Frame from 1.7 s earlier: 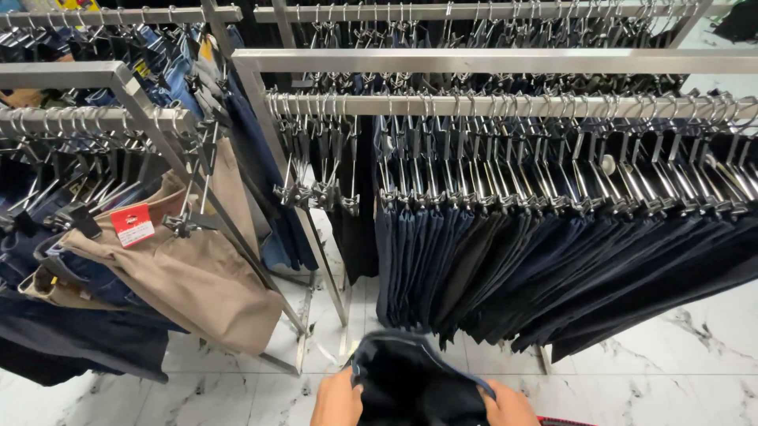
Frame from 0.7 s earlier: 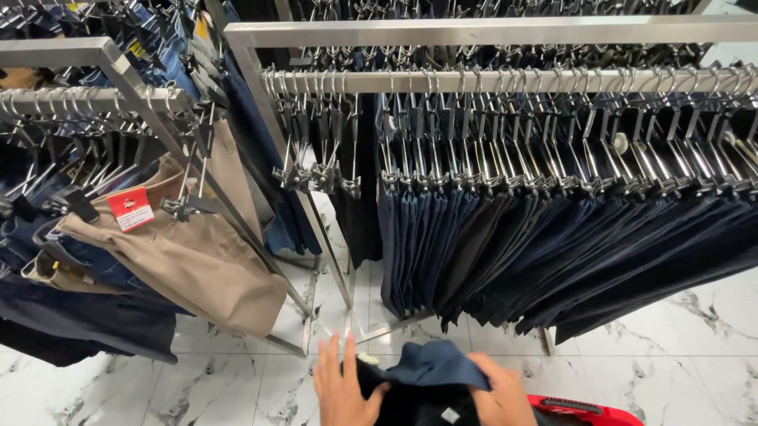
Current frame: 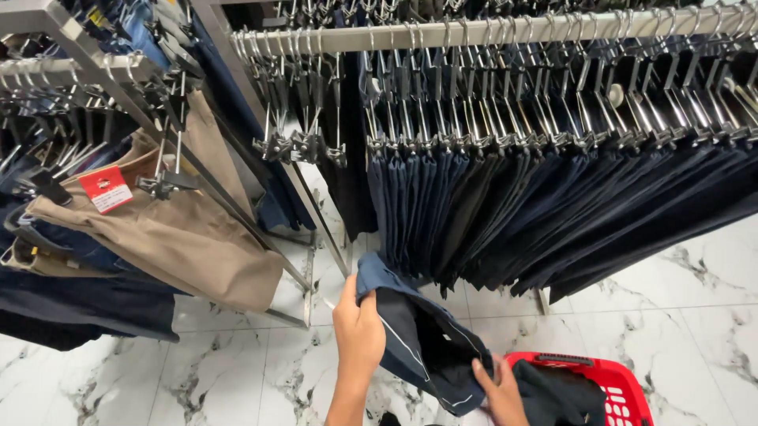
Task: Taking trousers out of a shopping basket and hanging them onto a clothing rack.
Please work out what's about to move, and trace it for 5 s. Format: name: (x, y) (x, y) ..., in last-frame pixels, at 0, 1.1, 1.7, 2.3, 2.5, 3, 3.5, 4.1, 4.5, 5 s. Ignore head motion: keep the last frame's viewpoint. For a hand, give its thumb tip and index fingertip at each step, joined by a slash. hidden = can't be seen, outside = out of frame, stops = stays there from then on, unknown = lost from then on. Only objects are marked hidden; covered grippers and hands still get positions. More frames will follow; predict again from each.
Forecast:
navy blue trousers: (424, 341) (405, 341) (380, 347) (401, 340) (410, 339) (403, 351) (385, 340) (394, 323) (390, 317) (411, 326)
left hand: (366, 293)/(382, 293) (348, 327)/(359, 324) (302, 324)/(313, 306) (332, 330)/(331, 325) (317, 306)/(318, 294) (326, 326)/(337, 314) (296, 320)/(300, 309) (437, 363)/(420, 368) (416, 372)/(388, 371) (430, 411)/(419, 408)
right hand: (476, 362)/(481, 354) (462, 325)/(465, 318) (441, 341)/(432, 323) (471, 346)/(458, 331) (496, 301)/(482, 284) (479, 329)/(466, 317) (471, 342)/(458, 330) (434, 314)/(433, 299) (458, 321)/(457, 319) (441, 328)/(447, 321)

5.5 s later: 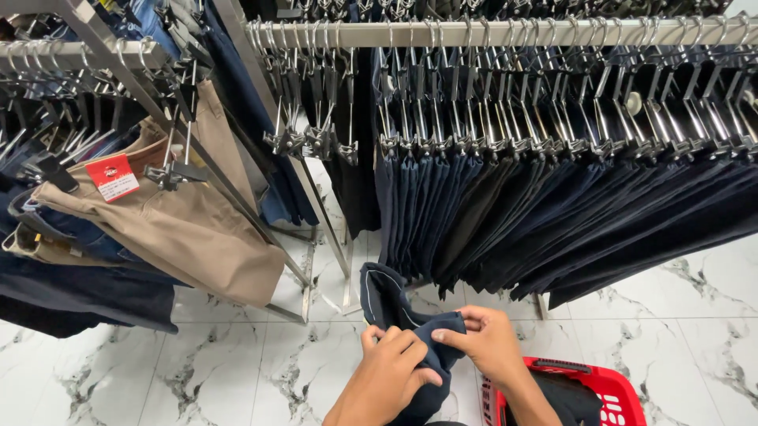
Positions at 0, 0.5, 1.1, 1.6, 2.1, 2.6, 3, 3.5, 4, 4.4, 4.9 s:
navy blue trousers: (412, 328) (413, 327) (425, 359) (421, 349) (421, 331) (407, 331) (411, 324) (428, 342) (454, 340) (472, 343) (448, 363)
left hand: (440, 376)/(418, 370) (412, 359)/(428, 352) (456, 369)/(421, 355) (336, 342)/(326, 347) (349, 346)/(325, 357) (344, 341)/(313, 333) (332, 329)/(325, 331) (356, 348)/(332, 359) (350, 348)/(361, 347) (381, 352)/(395, 338) (333, 335)/(346, 376)
right hand: (434, 334)/(438, 327) (446, 329)/(436, 329) (448, 359)/(426, 351) (510, 308)/(502, 302) (510, 257)/(517, 291) (535, 239)/(523, 271) (538, 237)/(511, 271) (527, 256)/(534, 303) (565, 278)/(555, 315) (598, 286)/(573, 323) (547, 293)/(545, 332)

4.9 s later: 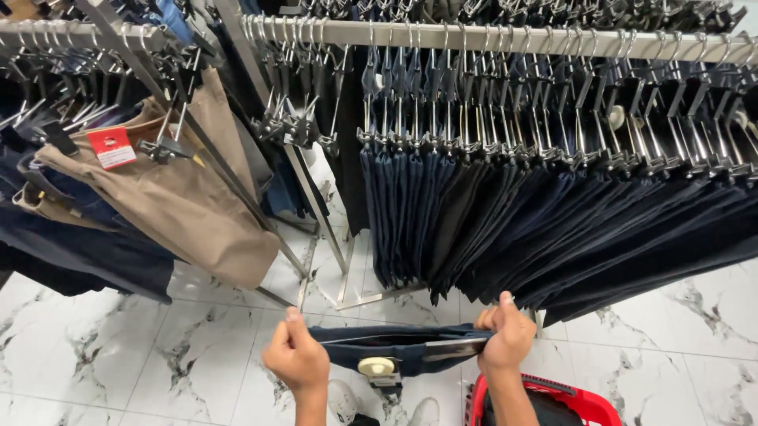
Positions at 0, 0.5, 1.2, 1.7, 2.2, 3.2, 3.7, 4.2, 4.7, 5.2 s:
navy blue trousers: (397, 353) (388, 323) (332, 304) (302, 297) (325, 323) (354, 313) (336, 325) (329, 287) (325, 308) (321, 308)
left hand: (289, 312)/(296, 352) (313, 321)/(304, 345) (249, 279)/(244, 307) (219, 284)/(226, 284) (272, 353)/(254, 345) (359, 292)/(360, 297) (355, 294)/(351, 286) (336, 283)/(335, 269) (330, 273)/(322, 262) (338, 279)/(334, 275)
right hand: (507, 296)/(501, 335) (514, 269)/(499, 304) (463, 253)/(444, 284) (424, 239)/(390, 261) (436, 261)/(413, 294) (371, 304)/(380, 302) (368, 352)/(386, 345) (384, 314)/(375, 279) (388, 328)/(385, 326) (367, 300)/(345, 289)

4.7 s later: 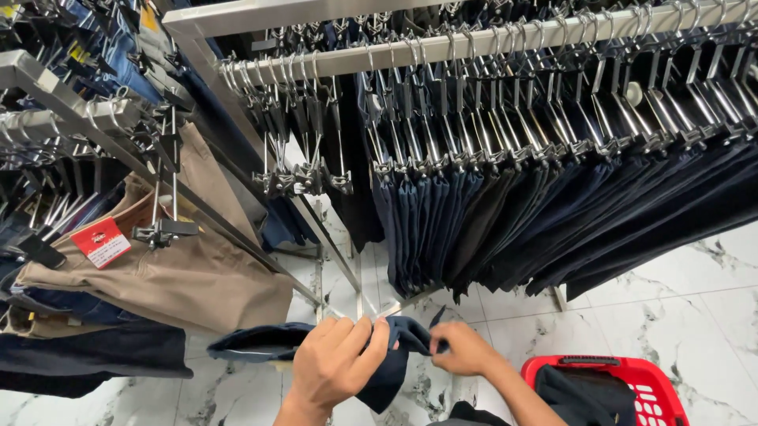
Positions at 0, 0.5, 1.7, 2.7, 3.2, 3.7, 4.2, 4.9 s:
navy blue trousers: (379, 361) (384, 369) (337, 335) (397, 347) (369, 340) (376, 315) (387, 256) hidden
metal clip hanger: (339, 133) (339, 133) (339, 133) (339, 133) (339, 133) (339, 133) (335, 133) (356, 135)
left hand: (397, 338)/(381, 326) (403, 341)/(397, 336) (391, 338)/(391, 335) (429, 387)/(402, 319) (287, 354)/(300, 349) (341, 316)/(346, 285) (361, 211)/(348, 181) (368, 196)/(374, 169)
right hand: (439, 357)/(435, 355) (422, 342)/(395, 335) (408, 347)/(390, 317) (435, 332)/(413, 319) (446, 295)/(445, 281) (427, 299)/(428, 287) (420, 251)/(418, 245) unknown

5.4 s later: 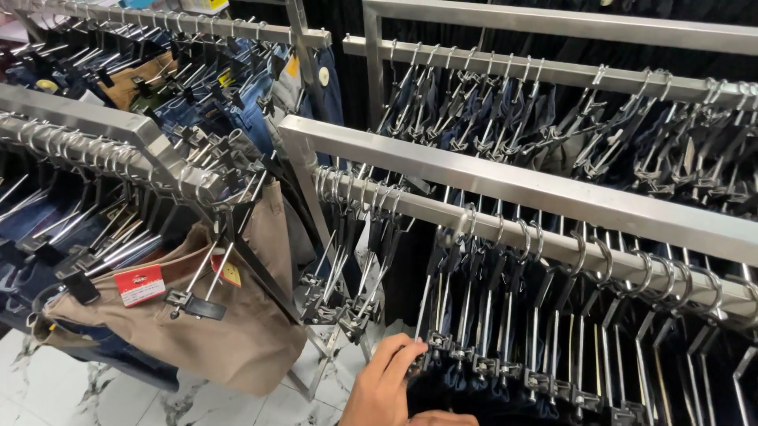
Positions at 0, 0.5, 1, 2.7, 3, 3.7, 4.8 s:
metal clip hanger: (432, 290) (402, 354) outside outside outside outside outside
left hand: (394, 369)/(424, 351) (381, 421)/(409, 399) outside outside outside outside outside

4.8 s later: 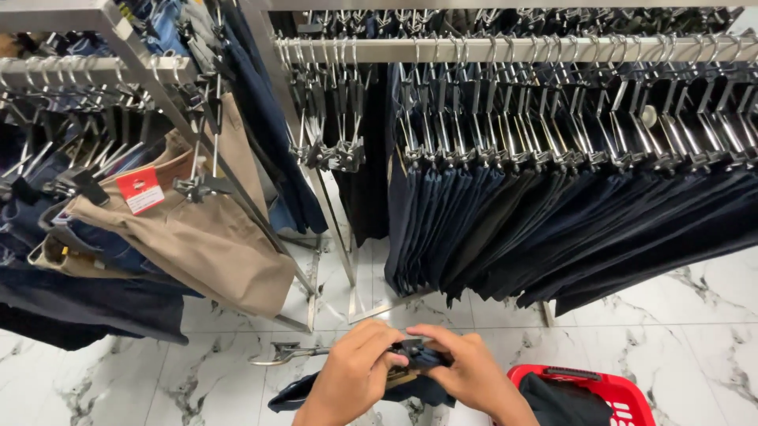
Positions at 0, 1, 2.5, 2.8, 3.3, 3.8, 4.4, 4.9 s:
navy blue trousers: (397, 385) (408, 395) (429, 371) (440, 351) (446, 353) (444, 354) (453, 369) (453, 383)
metal clip hanger: (349, 353) (353, 358) (389, 334) (407, 312) (427, 319) (461, 309) (493, 339) (505, 359)
left hand: (401, 347)/(404, 344) (399, 359)/(400, 348) (387, 378)/(402, 358) (346, 358)/(348, 337) (367, 308)/(374, 302) (376, 334)/(374, 296) (441, 349)/(436, 330) (420, 359)/(422, 329)
right hand: (416, 365)/(407, 332) (429, 372)/(415, 340) (457, 348)/(463, 325) (499, 327)/(496, 309) (534, 328)/(527, 309) (545, 320)/(533, 311) (477, 353)/(469, 317) (450, 346)/(434, 331)

